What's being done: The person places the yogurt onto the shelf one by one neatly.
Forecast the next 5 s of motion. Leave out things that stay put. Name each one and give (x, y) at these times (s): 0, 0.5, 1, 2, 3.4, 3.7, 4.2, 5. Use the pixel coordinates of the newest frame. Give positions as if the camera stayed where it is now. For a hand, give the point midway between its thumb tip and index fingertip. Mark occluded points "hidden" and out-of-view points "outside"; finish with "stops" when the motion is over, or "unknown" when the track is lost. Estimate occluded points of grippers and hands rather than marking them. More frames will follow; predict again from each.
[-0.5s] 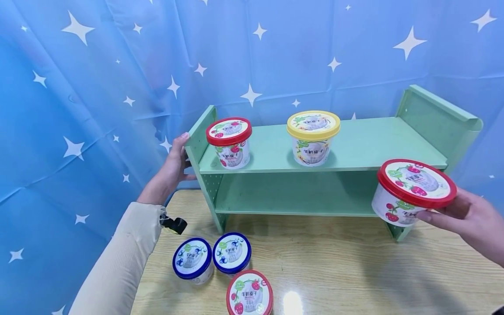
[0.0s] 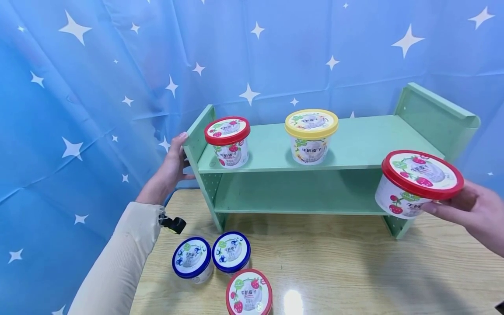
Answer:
large strawberry yogurt tub with red lid: (416, 185) (418, 176) (419, 170) (422, 155) (413, 141) (411, 140) (406, 140) (406, 139)
right hand: (429, 190) (431, 183) (432, 172) (436, 154) (427, 141) (427, 140) (422, 140) (421, 141)

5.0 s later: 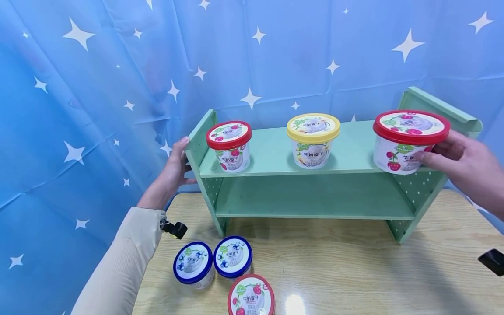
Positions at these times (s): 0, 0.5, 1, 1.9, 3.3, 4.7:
left hand: (203, 143) (203, 144) (203, 143) (203, 144) (190, 150) (198, 203)
right hand: (423, 144) (420, 143) (416, 140) (424, 138) (490, 106) (467, 112)

